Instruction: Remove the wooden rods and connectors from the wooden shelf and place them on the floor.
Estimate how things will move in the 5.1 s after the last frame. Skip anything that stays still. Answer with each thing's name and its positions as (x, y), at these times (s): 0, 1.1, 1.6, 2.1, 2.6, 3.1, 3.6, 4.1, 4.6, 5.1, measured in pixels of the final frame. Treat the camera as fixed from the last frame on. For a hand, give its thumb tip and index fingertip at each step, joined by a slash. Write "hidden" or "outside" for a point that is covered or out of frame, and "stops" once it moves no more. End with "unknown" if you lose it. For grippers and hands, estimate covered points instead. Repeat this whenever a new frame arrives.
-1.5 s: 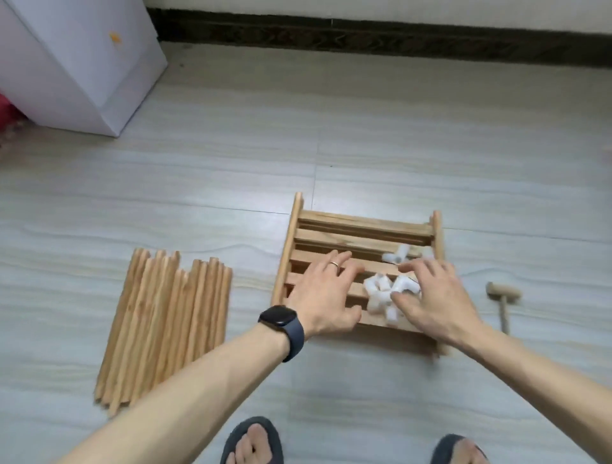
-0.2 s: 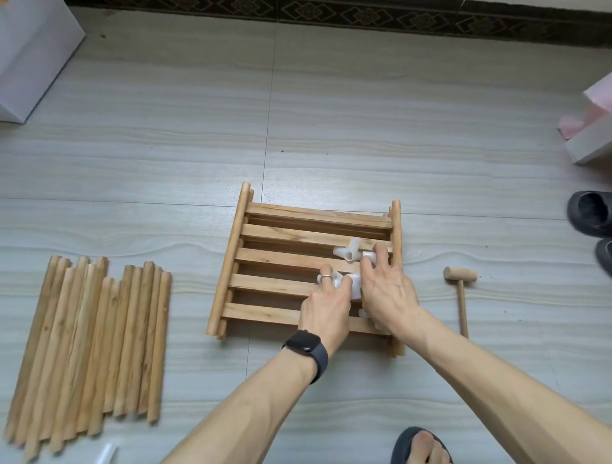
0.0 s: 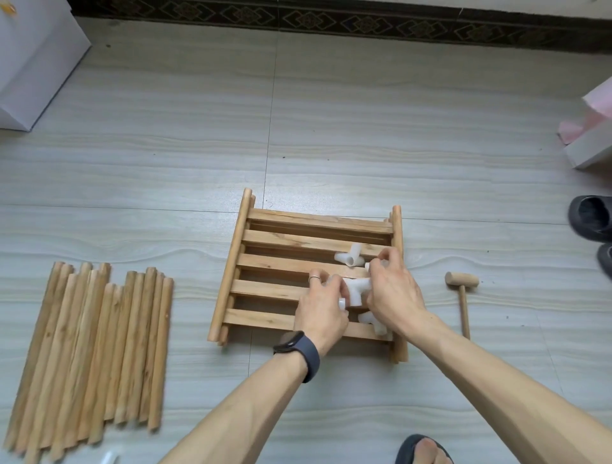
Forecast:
bunch of white plastic connectors: (348, 292) (201, 273) outside outside hidden hidden hidden hidden hidden hidden
white plastic connector: (377, 266) (327, 261) outside outside hidden hidden hidden hidden hidden hidden
white plastic connector: (351, 256) (351, 256) (351, 256) (351, 256) (351, 256) (351, 256) (350, 246) (342, 239) (19, 436) outside
white plastic connector: (374, 322) (374, 322) (374, 322) (367, 317) (360, 312) (355, 308) (368, 297) (382, 295) (166, 386) outside
left hand: (341, 305)/(345, 294) (210, 260)/(207, 256) outside outside (230, 346)/(234, 306) (346, 289)/(352, 270) (351, 244)/(342, 227) (351, 233)/(342, 231) (20, 429)/(16, 435) outside
right hand: (379, 286)/(376, 273) (321, 275)/(317, 257) outside outside (312, 332)/(299, 304) (335, 318)/(357, 308) (363, 306)/(365, 281) (371, 302)/(371, 297) (191, 371)/(193, 346) outside

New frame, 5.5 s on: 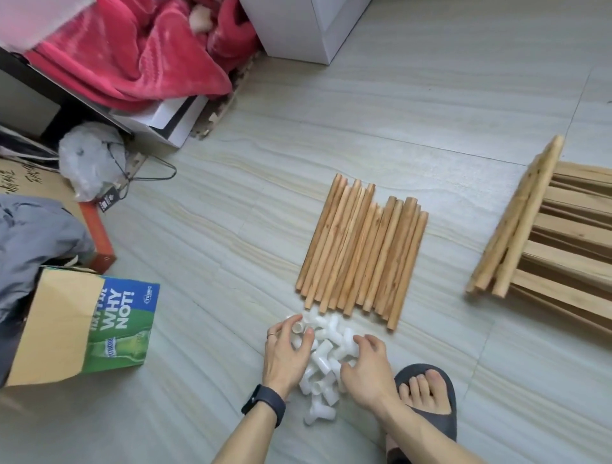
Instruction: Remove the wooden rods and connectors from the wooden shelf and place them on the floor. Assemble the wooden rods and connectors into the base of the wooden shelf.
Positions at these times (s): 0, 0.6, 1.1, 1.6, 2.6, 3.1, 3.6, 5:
stack of slatted wooden shelf panels: (564, 234) (564, 234) outside outside outside outside stops
left hand: (310, 329)/(301, 314) (476, 244)/(459, 218) (557, 222)/(514, 199) (536, 224)/(533, 202) outside outside outside/(601, 214) (401, 257)/(376, 237)
right hand: (348, 364)/(353, 334) (588, 270)/(574, 255) outside outside outside unknown

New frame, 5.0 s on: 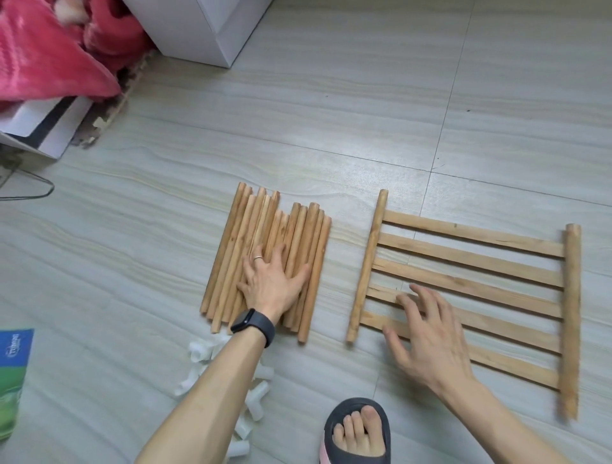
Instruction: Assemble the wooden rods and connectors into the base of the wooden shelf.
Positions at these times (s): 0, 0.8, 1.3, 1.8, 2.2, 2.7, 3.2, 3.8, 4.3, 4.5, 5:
single slatted wooden shelf panel: (469, 289) (469, 289) (469, 289) (469, 289) (464, 276) (498, 248) (501, 255) stops
wooden rod: hidden (223, 240) (282, 192) (482, 359) (479, 370) (488, 364) (490, 365) (487, 373) (547, 362) (564, 406) (541, 384)
wooden rod: hidden (232, 235) (297, 193) (481, 364) (496, 381) (489, 373) (499, 389) stops
white plastic connector: hidden hidden hidden hidden hidden hidden hidden hidden (415, 299) (433, 318) (430, 331)
left hand: (307, 265)/(283, 246) (229, 252)/(216, 255) (283, 214)/(279, 213) (479, 364)/(470, 366) (376, 284)/(363, 267) (398, 275)/(387, 255) (262, 337)/(238, 318) (255, 347)/(241, 343) (408, 285)/(413, 282) (431, 320)/(429, 299) (439, 339)/(415, 326)
right hand: (388, 330)/(402, 303) (383, 332)/(393, 298) (385, 300)/(397, 284) (469, 305)/(483, 333) (430, 357)/(433, 350) (432, 363)/(436, 333) (406, 371)/(408, 337) (410, 356)/(419, 348) (451, 319)/(436, 306) (492, 352)/(469, 342) (469, 349)/(456, 334)

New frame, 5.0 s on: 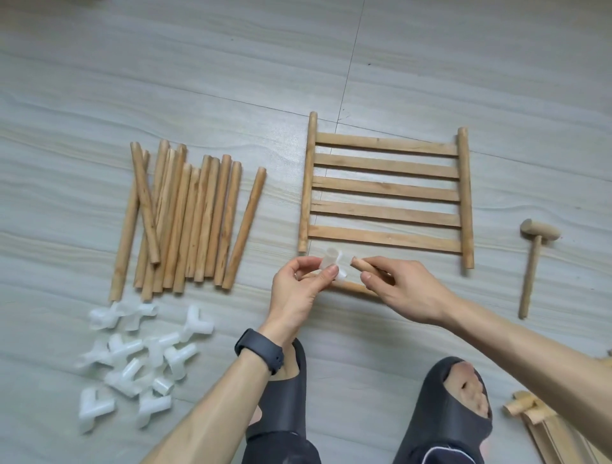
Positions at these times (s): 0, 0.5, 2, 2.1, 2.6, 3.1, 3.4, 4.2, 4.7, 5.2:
wooden rod: (416, 292) (422, 295) (445, 304) (447, 301) (452, 299) (452, 294) (416, 317) (363, 317) (368, 320) (368, 320)
white plastic connector: (333, 263) (334, 255) (334, 266) (332, 265) (332, 259) (337, 266) (309, 285) (274, 300) stops
white plastic connector: hidden hidden hidden hidden hidden hidden hidden (195, 313) (390, 274) (407, 285)
left hand: (339, 267)/(322, 261) (336, 264)/(329, 266) (342, 270)/(338, 257) (341, 268)/(338, 256) (344, 260)/(339, 259) (333, 254)/(341, 274) (319, 273)/(328, 284) (203, 307)/(196, 304) (387, 260)/(380, 256) (397, 278)/(387, 277)
right hand: (363, 273)/(355, 264) (364, 271)/(354, 273) (370, 269)/(371, 277) (366, 270)/(361, 265) (364, 274)/(359, 265) (356, 279)/(355, 277) (330, 303)/(328, 295) (338, 321)/(336, 300) (407, 275)/(397, 266) (417, 285)/(403, 276)

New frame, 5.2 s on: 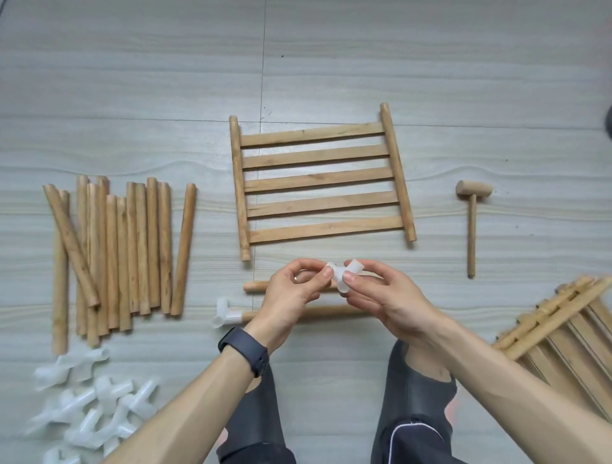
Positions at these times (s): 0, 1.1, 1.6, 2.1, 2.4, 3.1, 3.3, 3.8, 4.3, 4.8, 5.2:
wooden rod: (323, 312) (316, 302) (315, 296) (310, 300) (317, 317) (328, 315) (326, 315) (327, 315) (326, 326) stops
wooden rod: (316, 285) (316, 285) (316, 285) (316, 285) (316, 285) (316, 285) (316, 285) (316, 285) (329, 291) (307, 286) (323, 283)
white plastic connector: (226, 314) (223, 307) (220, 305) (213, 303) (228, 300) (240, 320) stops
white plastic connector: (344, 274) (411, 284) (417, 280) (416, 291) (413, 334) (408, 304) (403, 306) (403, 308) (394, 333) stops
white plastic connector: hidden hidden hidden hidden hidden hidden hidden hidden hidden (102, 352) (189, 258)
left hand: (333, 268)/(327, 269) (333, 304)/(341, 291) (331, 299)/(342, 280) (335, 303)/(346, 285) (343, 318)/(352, 306) (325, 315)/(328, 304) (326, 313)/(326, 303) (324, 320)/(325, 302) (137, 339)/(125, 326) (101, 352)/(92, 348) (188, 251)/(184, 248)
right hand: (348, 273)/(342, 265) (415, 285)/(407, 274) (420, 282)/(409, 275) (409, 298)/(403, 286) (398, 307)/(404, 313) (409, 292)/(409, 280) (408, 291)/(409, 284) (403, 288)/(407, 282) (314, 304)/(303, 286) (316, 294)/(288, 278) (297, 276)/(284, 258)

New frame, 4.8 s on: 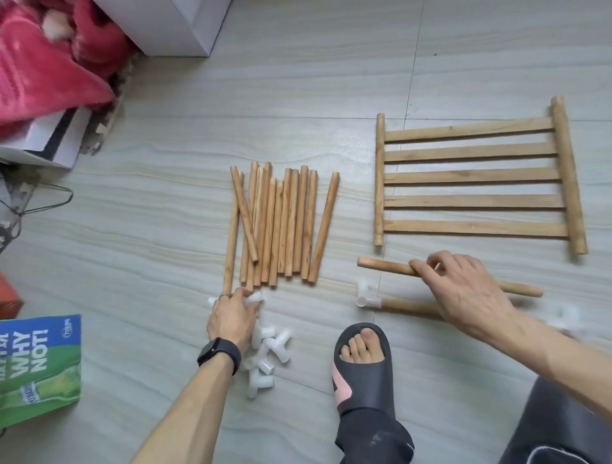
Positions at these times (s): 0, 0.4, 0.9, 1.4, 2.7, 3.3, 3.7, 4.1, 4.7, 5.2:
wooden rod: (449, 276) (482, 271) (528, 280) (543, 265) (501, 272) (486, 273) (486, 273) (486, 273) (486, 273) (471, 269)
white plastic connector: (367, 297) (367, 297) (367, 297) (367, 297) (386, 299) (375, 307) (375, 307) (375, 307) hidden hidden
white plastic connector: (251, 299) (335, 234) (392, 230) (401, 223) (399, 266) (386, 267) (386, 267) (386, 267) (386, 267) (382, 258)
white plastic connector: hidden hidden hidden hidden hidden hidden (262, 328) (335, 270) (509, 273) outside
left hand: (256, 298)/(249, 294) (342, 226)/(335, 224) (399, 236)/(393, 228) (411, 230)/(406, 214) (393, 302)/(376, 291) (282, 290)/(266, 284) (270, 320)/(256, 332) (332, 266)/(332, 268) (509, 282)/(511, 266) (454, 265)/(462, 254)
right hand: (451, 288)/(423, 268) (443, 264)/(429, 246) (484, 271)/(467, 253) (500, 260)/(484, 241) (472, 272)/(450, 254) (445, 292)/(447, 256) (436, 324)/(437, 295) (431, 293)/(432, 280) (506, 282)/(495, 271) outside

